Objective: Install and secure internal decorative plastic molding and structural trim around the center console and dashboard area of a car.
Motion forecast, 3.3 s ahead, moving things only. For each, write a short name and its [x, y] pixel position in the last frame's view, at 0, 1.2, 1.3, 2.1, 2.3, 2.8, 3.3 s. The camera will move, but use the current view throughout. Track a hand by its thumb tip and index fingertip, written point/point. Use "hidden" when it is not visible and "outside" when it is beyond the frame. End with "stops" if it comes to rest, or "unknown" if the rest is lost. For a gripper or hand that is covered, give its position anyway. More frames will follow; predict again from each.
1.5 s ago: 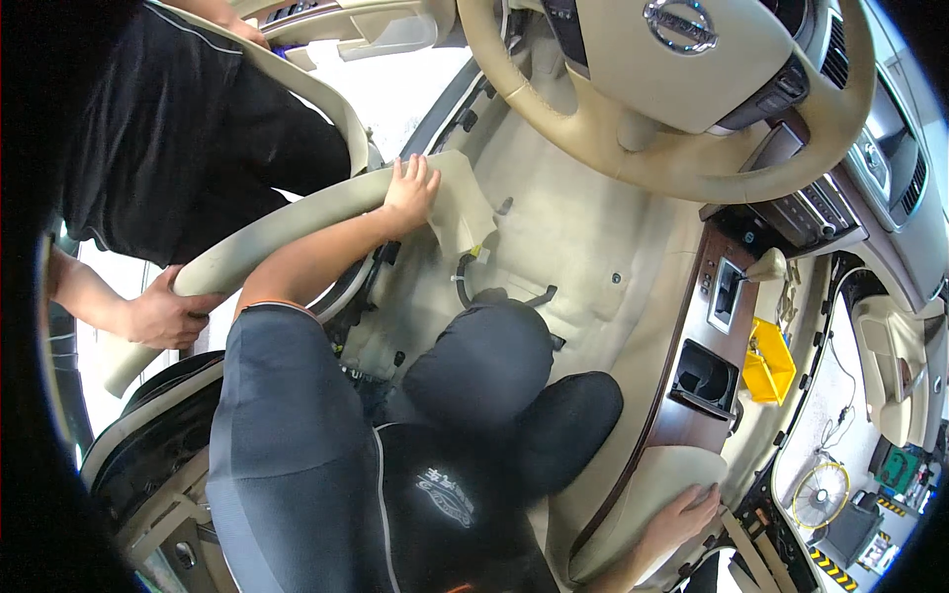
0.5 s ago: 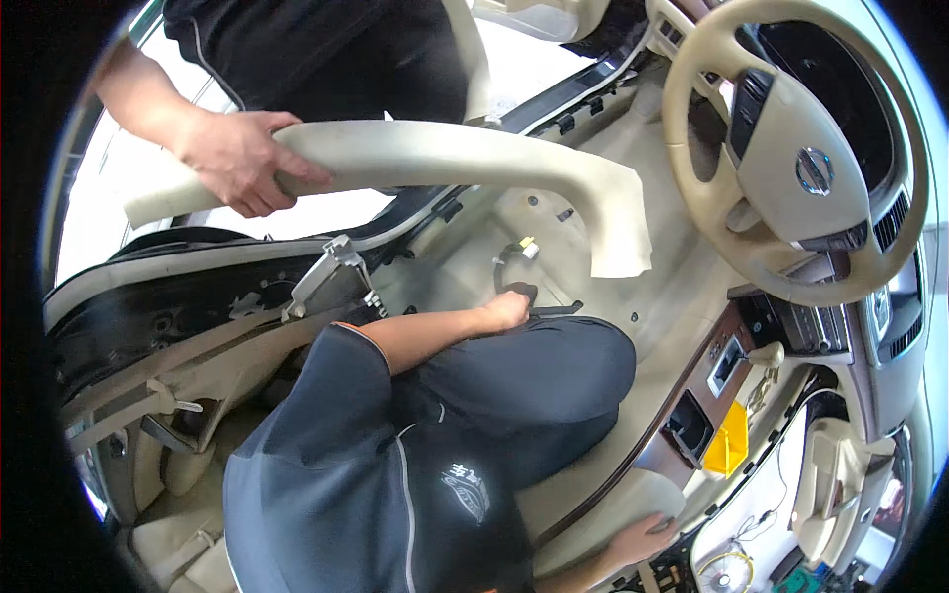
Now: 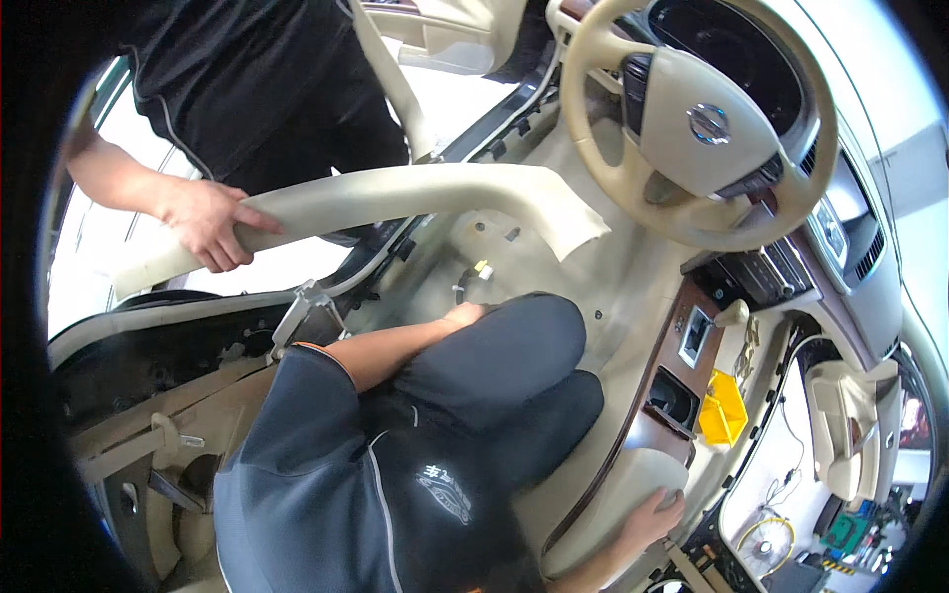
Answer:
long curved beige plastic trim panel: [389, 191] [389, 191] [389, 191] [389, 191] [389, 191] [345, 207] [347, 211]
left hand: [489, 327]/[489, 318] [491, 324]/[496, 319] [483, 316]/[489, 313] [511, 278]/[506, 281] [513, 271]/[506, 263] [457, 234]/[467, 180] [413, 229]/[433, 176]

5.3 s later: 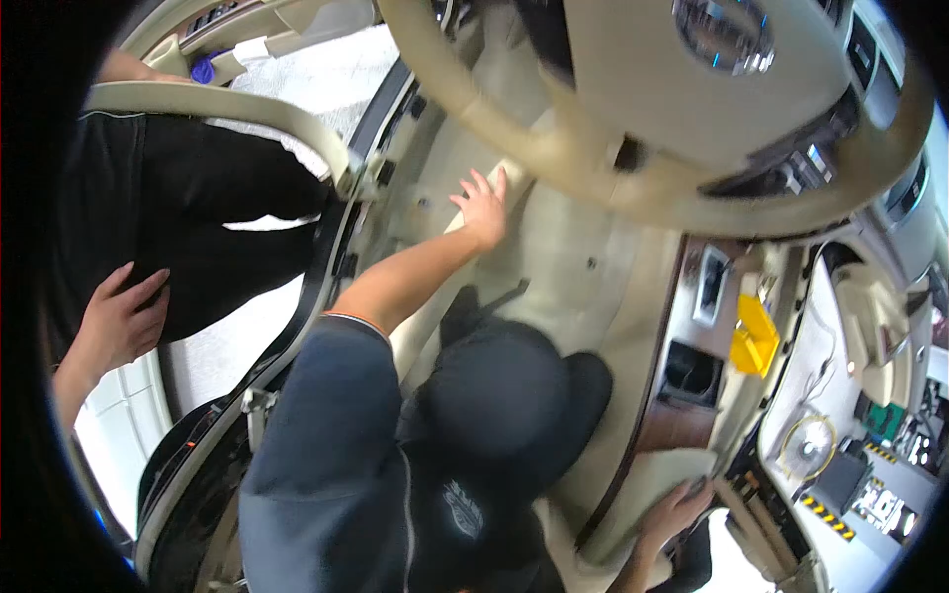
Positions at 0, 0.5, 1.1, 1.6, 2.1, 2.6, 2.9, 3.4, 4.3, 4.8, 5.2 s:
long curved beige plastic trim panel: [442, 282] [417, 277] [486, 235] [462, 255] [482, 229] [524, 258] [515, 243] [508, 270] [534, 406] [531, 482] [531, 482]
left hand: [493, 219]/[496, 183] [447, 241]/[434, 184] [462, 170]/[456, 140] [435, 297]/[408, 284] [451, 318]/[413, 296] [504, 325]/[473, 318] [482, 345]/[464, 334] [488, 380]/[480, 382] [523, 474]/[508, 456] [564, 556]/[548, 539] [541, 545]/[534, 533]
right hand: [689, 482]/[709, 477] [677, 481]/[702, 470] [678, 477]/[698, 472] [671, 483]/[694, 475] [660, 475]/[687, 468] [653, 472]/[680, 467] [654, 466]/[681, 461] [655, 459]/[687, 454] [626, 527]/[640, 510] [606, 555]/[612, 542] [583, 563]/[591, 550]

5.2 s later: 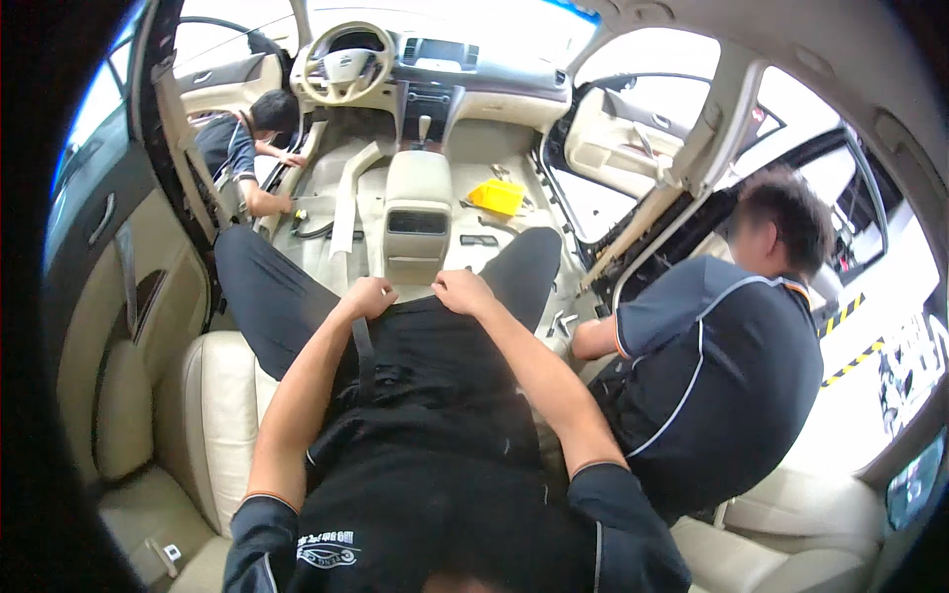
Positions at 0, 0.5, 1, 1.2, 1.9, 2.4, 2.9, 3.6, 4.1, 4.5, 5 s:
left hand: [390, 304]/[382, 302] [388, 291]/[382, 289] [392, 297]/[385, 293] [389, 298]/[382, 295] [373, 292]/[385, 270] [383, 294]/[388, 272] [384, 297]/[392, 287] [389, 286]/[397, 288] [395, 296]/[399, 299] stops
right hand: [434, 290]/[439, 287] [435, 281]/[443, 285] [437, 281]/[441, 282] [433, 280]/[436, 283] [448, 277]/[452, 279] stops

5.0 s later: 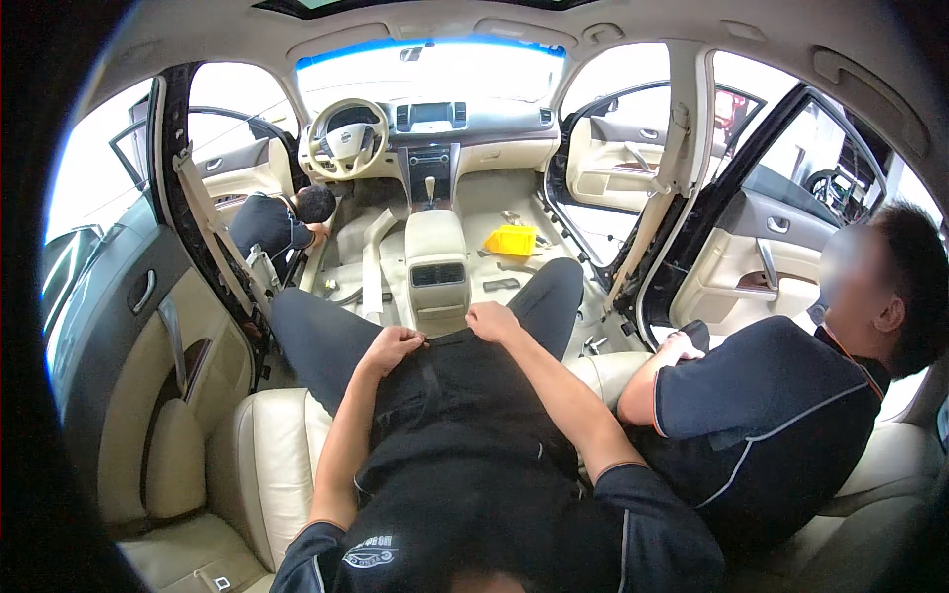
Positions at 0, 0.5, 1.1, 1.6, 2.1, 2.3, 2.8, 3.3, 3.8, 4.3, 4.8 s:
left hand: [421, 339]/[424, 345] [418, 344]/[420, 347] [421, 340]/[426, 343] [385, 325]/[379, 312] [297, 424]/[290, 417] [306, 414]/[292, 407] [304, 418]/[294, 410] [366, 430]/[361, 435] [331, 409]/[340, 413] stops
right hand: [468, 318]/[472, 319] [466, 314]/[469, 315] [469, 312]/[472, 312] [470, 310]/[475, 312] [476, 316]/[479, 316] [487, 309]/[490, 309] stops

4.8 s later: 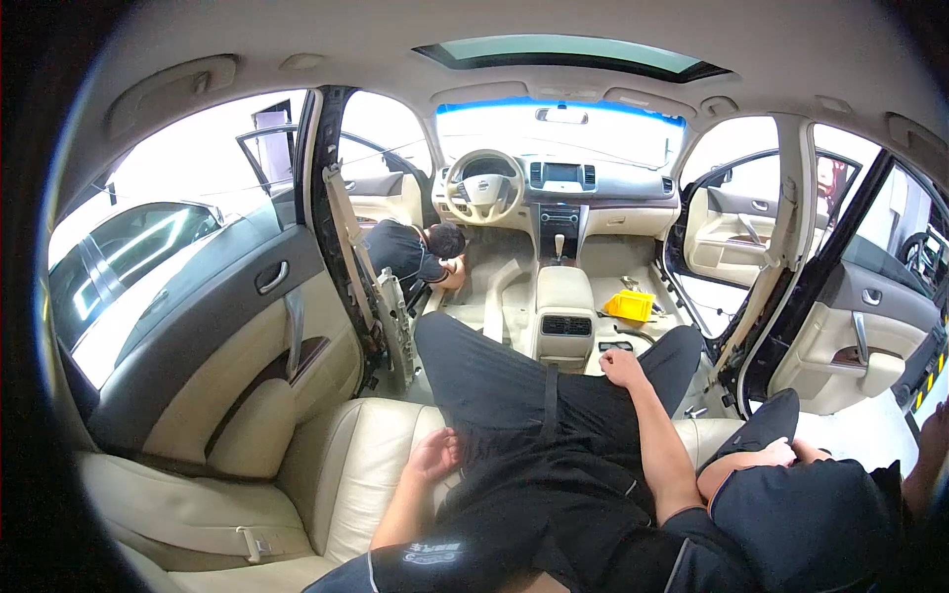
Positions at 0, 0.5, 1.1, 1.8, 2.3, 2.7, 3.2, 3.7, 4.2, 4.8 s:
left hand: [440, 428]/[450, 432] [441, 429]/[449, 433] [444, 418]/[448, 425] [756, 522]/[816, 453] [791, 575]/[859, 518] [677, 468]/[714, 432] [301, 352]/[297, 334] [323, 386]/[301, 363] [357, 410]/[350, 402] [351, 414]/[345, 404]
right hand: [602, 360]/[603, 363] [601, 360]/[603, 363] [596, 365]/[599, 366] [582, 359]/[580, 360] [586, 365]/[587, 366] [598, 362]/[602, 363] [619, 368]/[623, 370] [616, 364]/[621, 366] [617, 364]/[621, 365] [759, 263]/[767, 257]

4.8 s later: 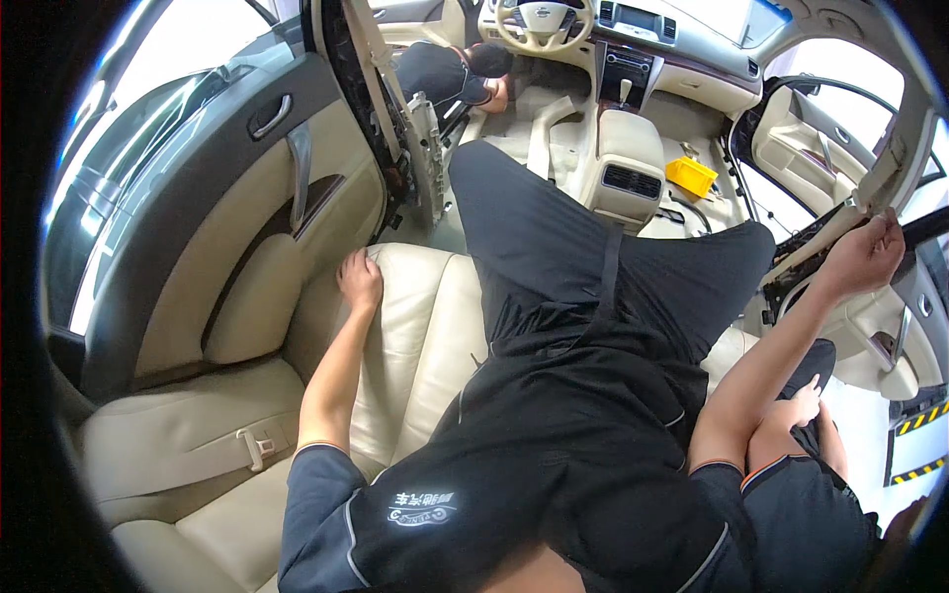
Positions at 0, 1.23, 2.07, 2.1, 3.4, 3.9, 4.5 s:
right hand: [875, 214]/[880, 211] [708, 243]/[719, 241] [704, 243]/[716, 241] [704, 243]/[716, 240] [696, 235]/[707, 231] stops

